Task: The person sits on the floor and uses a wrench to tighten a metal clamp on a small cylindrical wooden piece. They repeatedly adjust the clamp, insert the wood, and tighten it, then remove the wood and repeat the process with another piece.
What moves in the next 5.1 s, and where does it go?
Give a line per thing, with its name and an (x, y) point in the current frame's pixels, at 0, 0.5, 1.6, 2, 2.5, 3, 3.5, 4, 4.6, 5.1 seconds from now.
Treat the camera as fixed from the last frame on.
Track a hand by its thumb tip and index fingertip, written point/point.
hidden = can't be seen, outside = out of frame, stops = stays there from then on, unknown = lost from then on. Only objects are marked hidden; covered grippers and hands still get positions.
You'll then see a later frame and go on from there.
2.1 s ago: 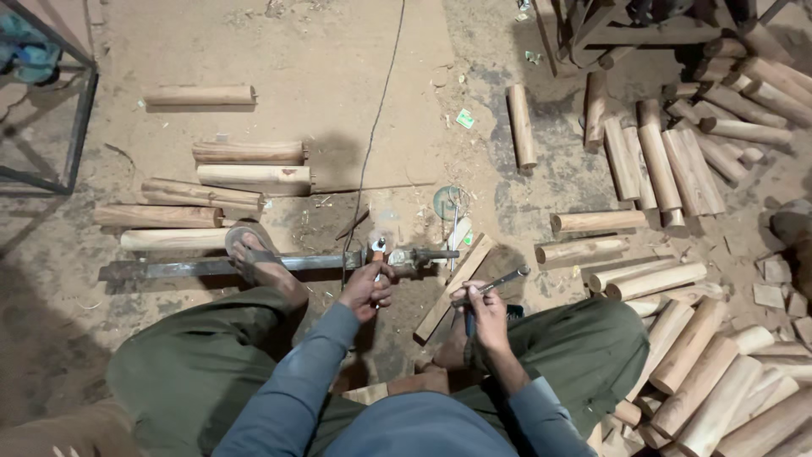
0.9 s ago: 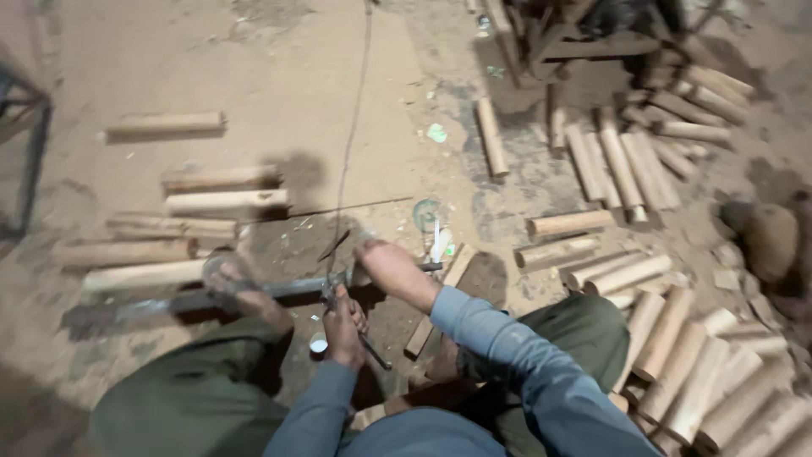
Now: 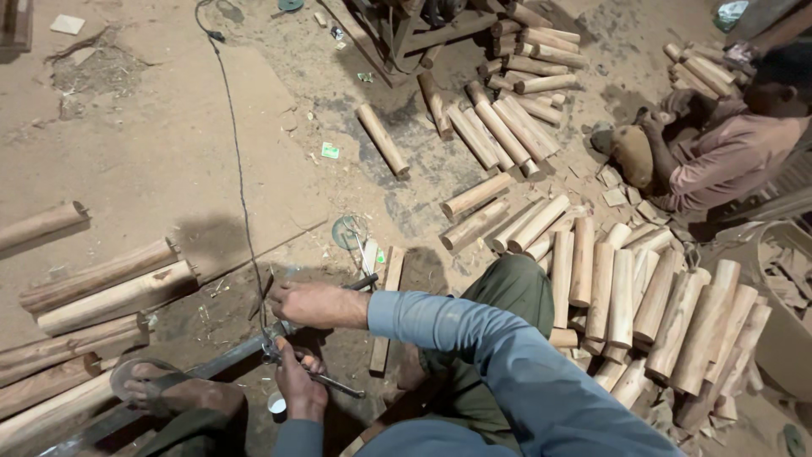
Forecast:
left hand: (279, 342)/(297, 357) (280, 343)/(300, 357) (276, 346)/(295, 359) (273, 343)/(293, 356) (275, 342)/(293, 353) (266, 339)/(291, 330) (269, 347)/(289, 348) (271, 344)/(292, 344) (268, 345)/(288, 349) (266, 347)/(288, 353)
right hand: (293, 316)/(281, 307) (289, 320)/(278, 311) (285, 327)/(283, 322) (286, 328)/(284, 321) (286, 332)/(286, 318) (288, 342)/(278, 335) (287, 335)/(280, 326) (285, 326)/(284, 317) (276, 334)/(271, 331) (277, 332)/(271, 338)

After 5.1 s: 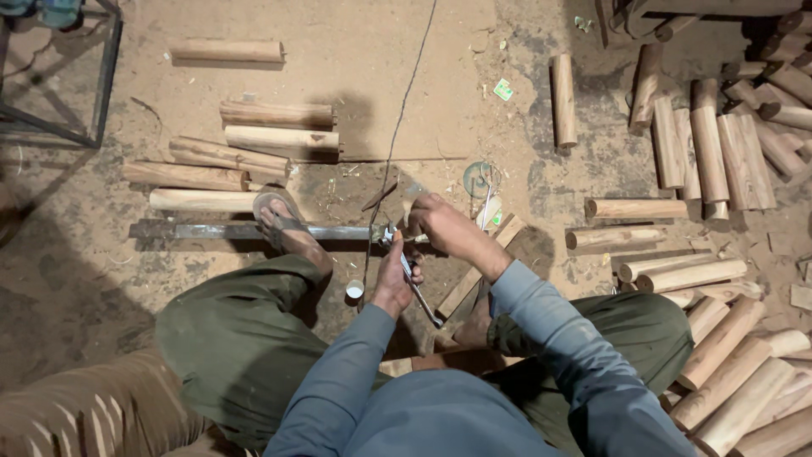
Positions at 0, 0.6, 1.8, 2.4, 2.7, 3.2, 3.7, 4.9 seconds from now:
pair of steel wrenches: (407, 272) (408, 275) (408, 277) (411, 273) (397, 258) (437, 204) (429, 203) (426, 203)
metal clamp screw handle: (486, 209) (486, 209) (486, 209) (486, 209) (486, 209) (480, 232) (482, 264) (476, 219)
left hand: (396, 234)/(411, 250) (397, 237)/(412, 254) (398, 240)/(411, 257) (395, 237)/(412, 252) (390, 221)/(395, 245) (444, 190)/(437, 192) (432, 192)/(430, 194) (425, 197)/(426, 198)
right hand: (419, 227)/(412, 229) (421, 228)/(425, 217) (417, 225)/(419, 221) (422, 255)/(416, 231) (510, 195)/(510, 193) (480, 187)/(477, 195) (493, 261)/(484, 272) (468, 192)/(472, 196)

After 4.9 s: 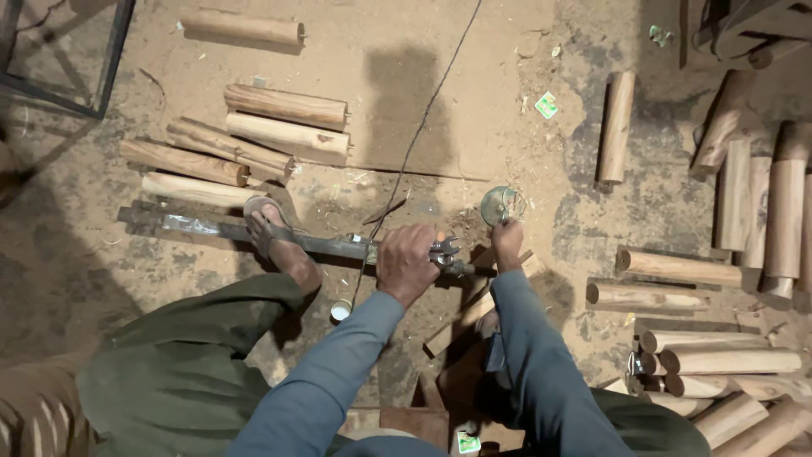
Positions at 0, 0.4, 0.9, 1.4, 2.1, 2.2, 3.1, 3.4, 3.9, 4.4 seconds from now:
pair of steel wrenches: (428, 250) (429, 245) (393, 301) (350, 339) (343, 349) (342, 349) (328, 320) (333, 320) (341, 330) (377, 324)
wooden cylinder: hidden hidden (401, 256) (257, 115) (271, 40) (271, 40) hidden hidden hidden hidden
metal clamp screw handle: (500, 241) (494, 296) (490, 303) stops
left hand: (428, 242)/(429, 244) (430, 239)/(432, 235) (376, 298)/(376, 300) (371, 397)/(371, 382) (358, 386)/(357, 380) (355, 382)/(354, 377) (339, 336)/(342, 324) (348, 334)/(341, 325) (367, 342)/(350, 329) (385, 338)/(393, 320)
right hand: (493, 219)/(497, 222) (524, 303)/(501, 307) (389, 276)/(394, 244) (265, 99)/(274, 69) (689, 320)/(696, 309) (765, 376)/(772, 371) outside outside outside outside

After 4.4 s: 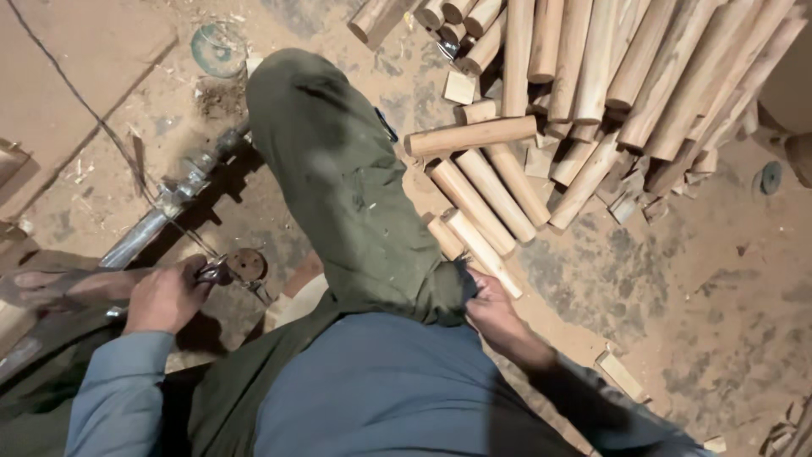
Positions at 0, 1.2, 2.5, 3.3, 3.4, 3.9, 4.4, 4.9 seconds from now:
pair of steel wrenches: (188, 282) (185, 267) outside outside outside outside outside outside
wooden cylinder: (447, 240) (447, 240) (477, 29) outside outside outside outside (19, 260)
left hand: (208, 284)/(204, 265) (205, 268)/(199, 253) outside outside outside outside outside outside
right hand: (456, 301)/(442, 282) (469, 236)/(475, 226) (460, 44)/outside (58, 194)/(29, 129) (69, 184)/(50, 122) (79, 179)/(51, 120) (54, 207)/outside (119, 243)/(61, 211)

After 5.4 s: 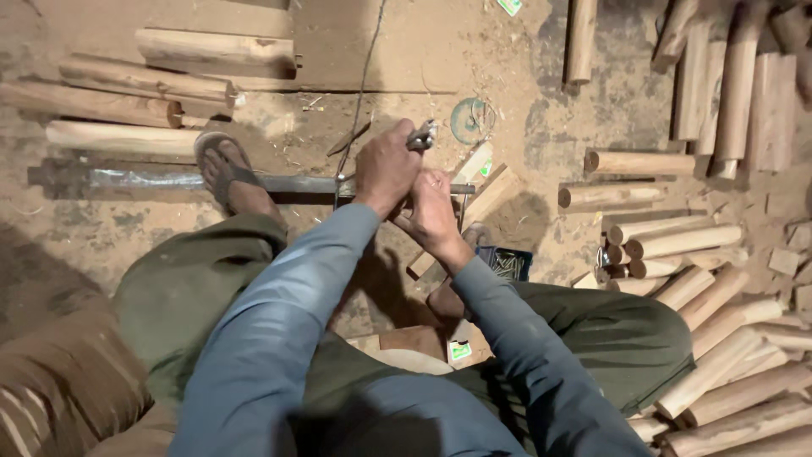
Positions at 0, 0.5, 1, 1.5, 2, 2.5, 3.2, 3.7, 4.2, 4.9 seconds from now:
pair of steel wrenches: (406, 145) (405, 153) (408, 151) (412, 152) (410, 153) (407, 151) (402, 145) (403, 127) (398, 140) (402, 140)
metal clamp screw handle: (464, 213) (463, 217) (470, 174) (468, 203) (476, 199) (462, 162) (462, 207) (462, 210) (466, 217) (487, 133)
left hand: (412, 145)/(410, 140) (415, 147)/(415, 140) (411, 143)/(409, 146) (412, 145)/(416, 137) (412, 146)/(414, 142) (419, 137)/(408, 143) (408, 140)/(411, 126) (410, 128)/(403, 127) (402, 143)/(402, 134) (406, 142)/(405, 134)
right hand: (384, 207)/(402, 187) (447, 223)/(469, 204) (464, 141)/(467, 144) (471, 203)/(476, 196) (484, 192)/(488, 195) (462, 120)/(466, 121) (458, 209)/(456, 210) (456, 223)/(451, 224) (505, 220)/(488, 203) (517, 91)/(504, 97)

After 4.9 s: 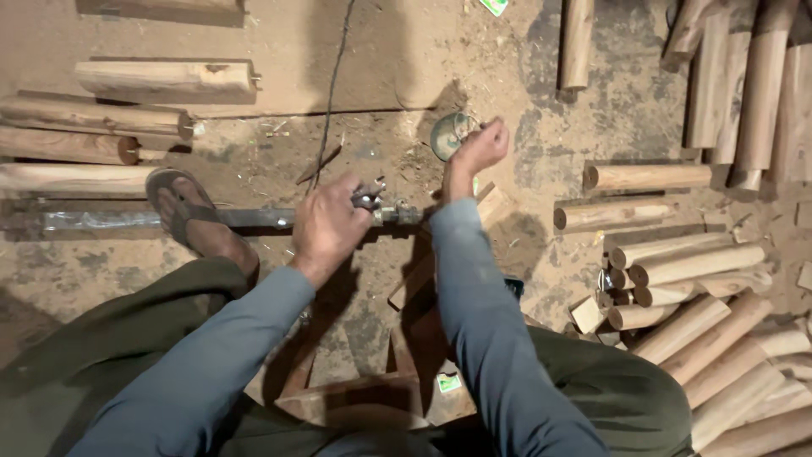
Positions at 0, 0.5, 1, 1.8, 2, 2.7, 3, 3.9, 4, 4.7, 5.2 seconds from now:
pair of steel wrenches: (353, 203) (358, 202) (356, 359) (396, 371) (400, 358) (365, 383) (359, 372) (364, 350) (362, 347) (356, 359) (348, 367)
metal clamp screw handle: (459, 178) (458, 194) stops
brass-coloured threaded screw: hidden hidden hidden hidden hidden (446, 362) (400, 353) (387, 342) (387, 341) (383, 352) (369, 369)
left hand: (357, 206)/(356, 195) (363, 207)/(359, 196) (378, 329)/(390, 322) (414, 335)/(420, 335) (411, 327)/(420, 329) (372, 348)/(379, 336) (355, 338)/(368, 321) (369, 318)/(376, 303) (369, 315)/(379, 305) (367, 325)/(369, 312) (366, 327)/(368, 328)
right hand: (499, 120)/(485, 127) (520, 217)/(523, 207) (525, 326)/(529, 328) (551, 328)/(555, 327) (563, 329)/(568, 327) (454, 372)/(450, 354) (417, 359)/(421, 355) (403, 372)/(398, 381) (401, 372)/(396, 381) (404, 383)/(391, 396) (385, 402)/(372, 414)

